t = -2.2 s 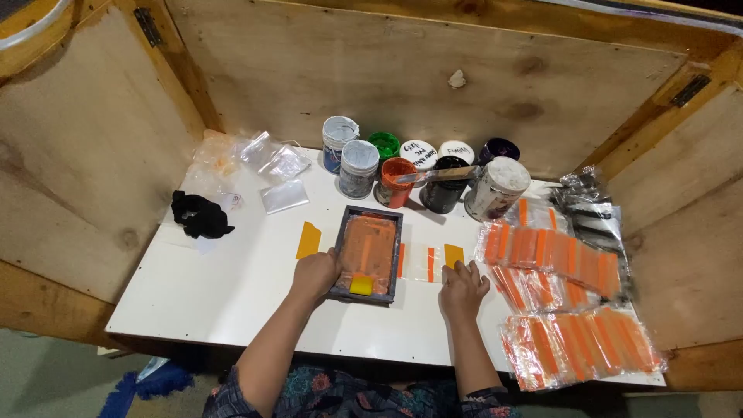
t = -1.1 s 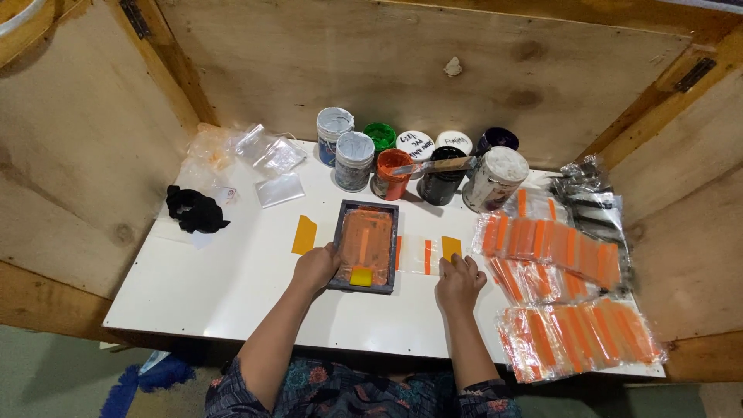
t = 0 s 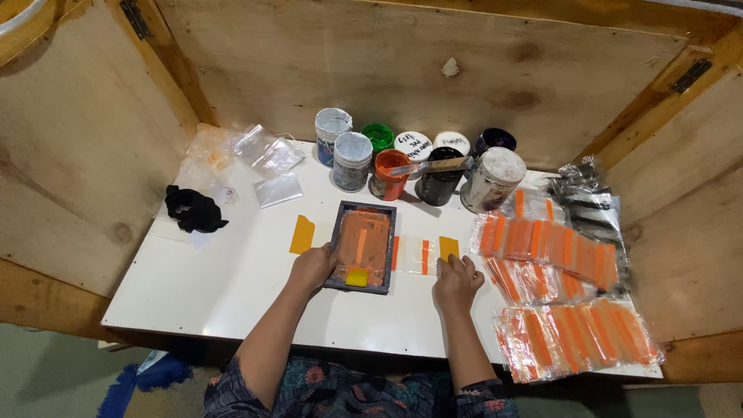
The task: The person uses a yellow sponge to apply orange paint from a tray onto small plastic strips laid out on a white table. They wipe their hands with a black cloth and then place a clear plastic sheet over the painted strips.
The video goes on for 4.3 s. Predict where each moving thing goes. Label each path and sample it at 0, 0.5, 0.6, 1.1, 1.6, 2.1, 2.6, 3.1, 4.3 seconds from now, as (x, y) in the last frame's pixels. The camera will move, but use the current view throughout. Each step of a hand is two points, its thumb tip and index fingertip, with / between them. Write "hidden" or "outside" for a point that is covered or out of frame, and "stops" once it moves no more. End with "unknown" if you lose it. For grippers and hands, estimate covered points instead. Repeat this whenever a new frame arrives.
small yellow sponge squeegee: (356, 276) (356, 276) (356, 276) (356, 276) (356, 276) (356, 276) (356, 277) (352, 270) (372, 221)
left hand: (341, 257)/(331, 249) (339, 256)/(331, 248) (339, 255)/(330, 247) (339, 255)/(329, 246) (339, 255)/(330, 247) (331, 247)/(321, 239) (350, 228)/(346, 213) (344, 227)/(340, 207) (336, 230)/(339, 209)
right hand: (445, 271)/(439, 262) (445, 271)/(439, 262) (445, 271)/(439, 262) (445, 271)/(439, 262) (445, 273)/(439, 262) (445, 267)/(445, 258) (356, 294)/(356, 279) (352, 281)/(354, 281) (377, 229)/(372, 220)

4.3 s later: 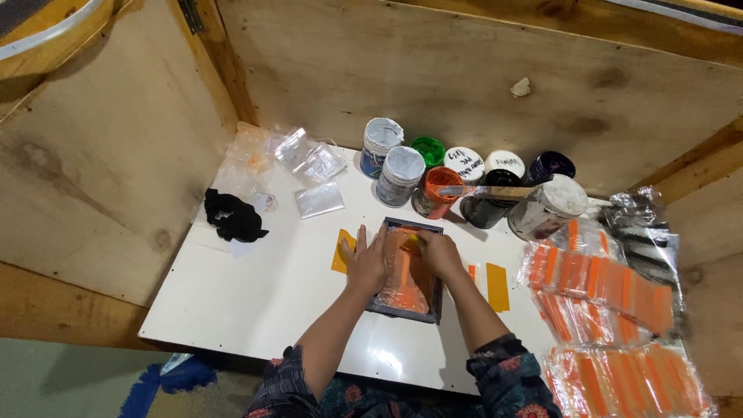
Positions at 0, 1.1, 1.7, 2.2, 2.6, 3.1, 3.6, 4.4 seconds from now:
small yellow sponge squeegee: (416, 239) (399, 297) (402, 268) (415, 234) (404, 279) (408, 281) (406, 241) (401, 273)
right hand: (420, 247)/(414, 237) (411, 302)/(405, 299) (403, 281)/(404, 275) (418, 235)/(418, 242) (404, 290)/(403, 288) (416, 290)/(409, 285) (408, 255)/(407, 252) (403, 285)/(403, 280)

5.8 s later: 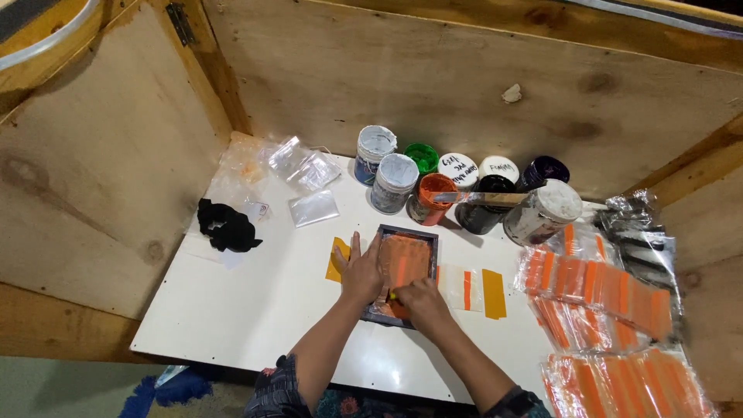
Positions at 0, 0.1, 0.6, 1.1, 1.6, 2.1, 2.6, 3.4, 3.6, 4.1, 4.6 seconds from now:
small yellow sponge squeegee: (395, 295) (397, 295) (392, 288) (406, 258) (404, 237) (396, 264) (378, 289) (390, 297) (410, 251) (398, 298) (390, 270)
right hand: (400, 297)/(397, 297) (400, 297)/(398, 296) (401, 300)/(399, 301) (406, 275)/(409, 272) (410, 242)/(406, 244) (403, 280)/(400, 279) (391, 301)/(392, 294) (400, 293)/(399, 295) (417, 245)/(416, 246) (403, 299)/(403, 298) (399, 269)/(400, 267)

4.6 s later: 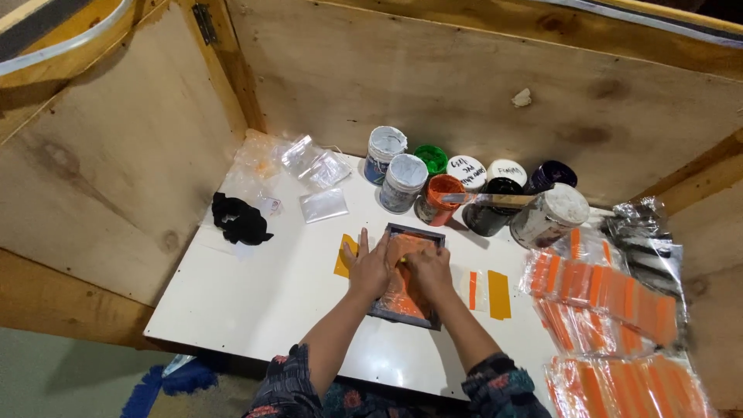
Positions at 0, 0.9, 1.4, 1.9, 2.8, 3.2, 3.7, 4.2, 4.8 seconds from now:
dark rectangular screen-printing frame with orange paint: (407, 274) (407, 274) (409, 273) (408, 272) (377, 252) (319, 252) (381, 267) (371, 262) (373, 263)
small yellow sponge squeegee: (404, 259) (362, 301) stops
left hand: (382, 254)/(387, 234) (382, 258)/(367, 248) (384, 271)/(377, 250) (376, 277)/(376, 249) (357, 255)/(349, 241) (291, 261)/(282, 242) (352, 270)/(349, 245) (339, 282)/(338, 239) (336, 274)/(341, 237)
right hand: (405, 269)/(406, 266) (464, 300)/(467, 290) (452, 300)/(456, 296) (459, 303)/(455, 294) stops

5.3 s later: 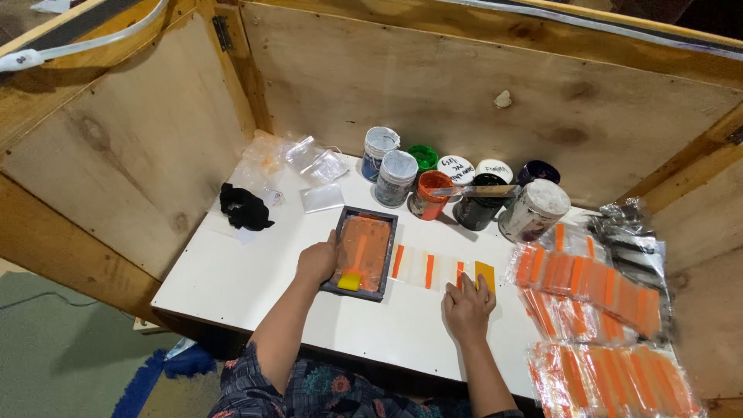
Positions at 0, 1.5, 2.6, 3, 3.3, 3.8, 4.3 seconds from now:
left hand: (328, 260)/(332, 230) (341, 250)/(337, 232) (340, 252)/(337, 232) (337, 252)/(336, 232) (339, 252)/(339, 234) (343, 234)/(338, 222) (353, 236)/(356, 223)
right hand: (449, 294)/(445, 290) (449, 291)/(445, 286) (448, 292)/(445, 286) (449, 292)/(446, 287) (450, 293)/(447, 287) (440, 281)/(439, 273) (397, 262)/(388, 257)

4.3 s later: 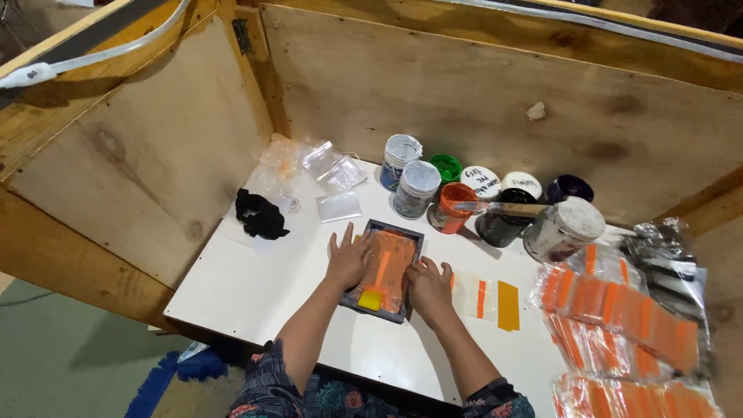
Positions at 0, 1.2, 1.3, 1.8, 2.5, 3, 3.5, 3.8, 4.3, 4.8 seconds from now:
small yellow sponge squeegee: (370, 300) (370, 300) (370, 300) (365, 293) (394, 246) (378, 272) (393, 246) (379, 270) (380, 295) (386, 247)
right hand: (414, 280)/(405, 273) (404, 276)/(403, 265) (384, 281)/(387, 266) (373, 299)/(373, 302) (399, 251)/(398, 245) (388, 276)/(383, 273) (398, 252)/(398, 254) (383, 280)/(384, 275) (384, 301)/(381, 300) (389, 253)/(390, 249)

